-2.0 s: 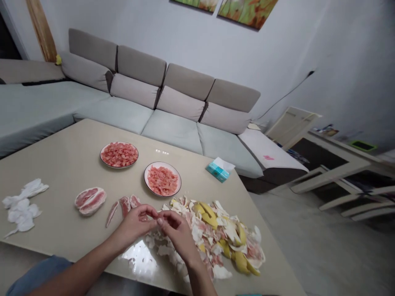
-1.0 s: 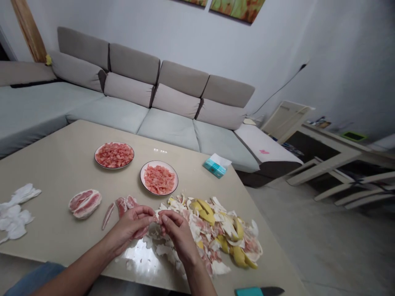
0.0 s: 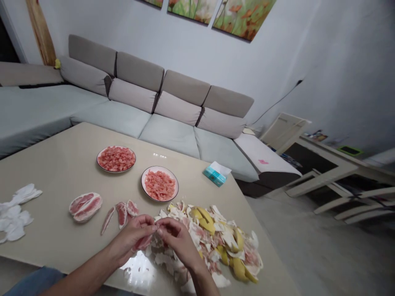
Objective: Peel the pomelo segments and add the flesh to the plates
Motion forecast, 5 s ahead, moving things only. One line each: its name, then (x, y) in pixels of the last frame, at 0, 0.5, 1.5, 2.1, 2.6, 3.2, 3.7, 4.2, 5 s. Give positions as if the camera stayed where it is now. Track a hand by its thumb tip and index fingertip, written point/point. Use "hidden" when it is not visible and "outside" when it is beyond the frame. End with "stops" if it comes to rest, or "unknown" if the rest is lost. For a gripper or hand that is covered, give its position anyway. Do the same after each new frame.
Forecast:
pink pomelo segment: (148, 234) (143, 227) (158, 229) (159, 233) (158, 232) (159, 235) (151, 221) (153, 222) (159, 240)
left hand: (159, 225)/(154, 228) (148, 221)/(147, 216) (162, 234)/(162, 219) (162, 232)/(161, 223) (160, 231)/(162, 222) (161, 228)/(163, 223) (151, 212)/(155, 207) (155, 218)/(157, 208) (163, 238)/(162, 234)
right hand: (159, 232)/(155, 228) (177, 184)/(177, 183) (160, 234)/(159, 236) (163, 237)/(165, 248) (161, 237)/(160, 253) (162, 247)/(164, 266) (166, 253)/(169, 273) (180, 246)/(184, 261) (163, 241)/(162, 237)

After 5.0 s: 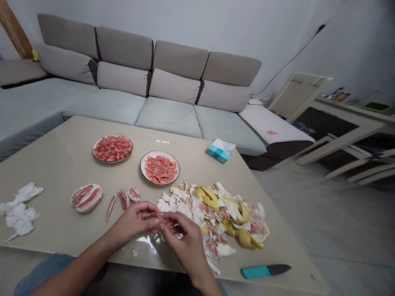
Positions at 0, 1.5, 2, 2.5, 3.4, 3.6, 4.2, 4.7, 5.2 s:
pink pomelo segment: (157, 223) (135, 198) (140, 199) (143, 201) (135, 195) (134, 196) (141, 199) (141, 199) (138, 192)
left hand: (161, 220)/(161, 217) (141, 190)/(140, 189) (148, 197)/(146, 195) (148, 198)/(146, 196) (141, 192)/(140, 191) (139, 190)/(139, 189) (146, 199)/(148, 195) (144, 196)/(144, 193) (138, 191)/(137, 186)
right hand: (162, 223)/(161, 220) (162, 178)/(159, 179) (148, 195)/(147, 189) (148, 195)/(150, 198) (156, 176)/(157, 179) (162, 169)/(161, 171) (146, 197)/(145, 195) (151, 192)/(154, 196) (145, 187)/(148, 189)

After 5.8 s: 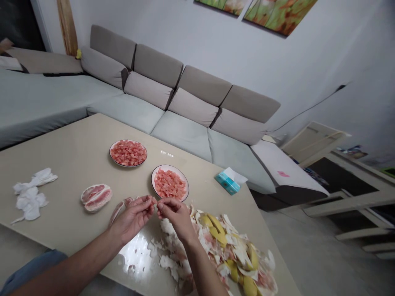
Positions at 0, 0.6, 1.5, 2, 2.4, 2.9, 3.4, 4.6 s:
pink pomelo segment: (151, 206) (145, 205) (148, 220) (150, 215) (145, 214) (148, 214) (159, 215) (158, 211)
left hand: (150, 202)/(151, 199) (146, 201)/(147, 196) (161, 209)/(159, 216) (158, 207)/(157, 211) (149, 201)/(151, 202) (148, 210)/(151, 197) (160, 216)/(160, 208) (158, 212)/(159, 207)
right hand: (159, 204)/(158, 205) (167, 203)/(165, 206) (167, 202)/(166, 206) (156, 214)/(152, 210) (171, 190)/(170, 187) (145, 226)/(147, 219) (162, 216)/(159, 215) (172, 193)/(171, 192)

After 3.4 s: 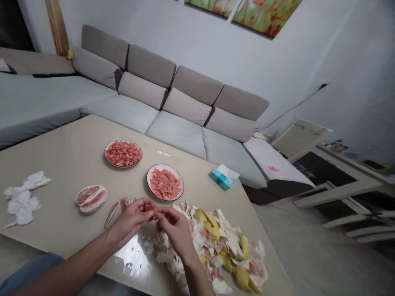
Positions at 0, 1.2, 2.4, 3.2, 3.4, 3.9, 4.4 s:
left hand: (155, 212)/(154, 205) (153, 209)/(154, 204) (153, 209)/(153, 205) (158, 213)/(159, 208) (162, 223)/(156, 206) (158, 216)/(160, 208) (153, 207)/(158, 204)
right hand: (156, 212)/(154, 212) (166, 190)/(166, 190) (167, 201)/(162, 201) (161, 214)/(159, 218) (160, 213)/(159, 218) (160, 214)/(160, 220) (167, 210)/(166, 217)

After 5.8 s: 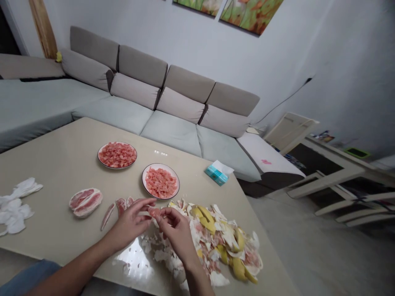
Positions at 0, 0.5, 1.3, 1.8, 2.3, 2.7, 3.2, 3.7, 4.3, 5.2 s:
pink pomelo segment: (154, 212) (154, 218) (151, 219) (150, 218) (147, 221) (144, 223) (145, 220) (145, 223) (152, 178) (149, 216)
left hand: (153, 219)/(157, 201) (155, 219)/(154, 214) (152, 216)/(152, 214) (152, 215)/(154, 212) (153, 216)/(151, 221) (153, 215)/(152, 219) (152, 214)/(152, 220) (155, 216)/(152, 221) (160, 174)/(161, 181) (153, 215)/(150, 213)
right hand: (155, 215)/(157, 216) (153, 220)/(155, 219) (161, 214)/(159, 211) (161, 213)/(160, 209) (154, 217)/(154, 214) (161, 202)/(159, 199) (152, 216)/(149, 218) (165, 216)/(163, 221) (174, 235)/(166, 232) (151, 219)/(151, 211)

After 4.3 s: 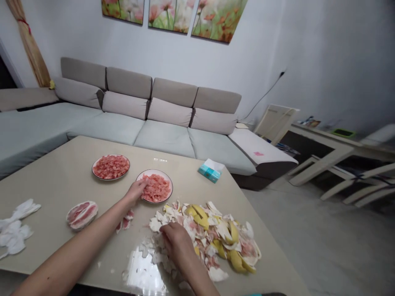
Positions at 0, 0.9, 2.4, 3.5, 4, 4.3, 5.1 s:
pink pomelo segment: (143, 184) (139, 217) (140, 218) (140, 222) (141, 221) (142, 220) (138, 220)
left hand: (150, 179)/(152, 185) (141, 216)/(140, 215) (139, 213)/(140, 213) (144, 221)/(145, 223) (144, 220)/(145, 222) (144, 218)/(145, 222) (143, 217)/(144, 219)
right hand: (167, 234)/(159, 233) (140, 220)/(140, 213) (146, 215)/(145, 215) (146, 223)/(145, 212) (144, 220)/(145, 223) (144, 219)/(144, 222) (144, 219)/(145, 219)

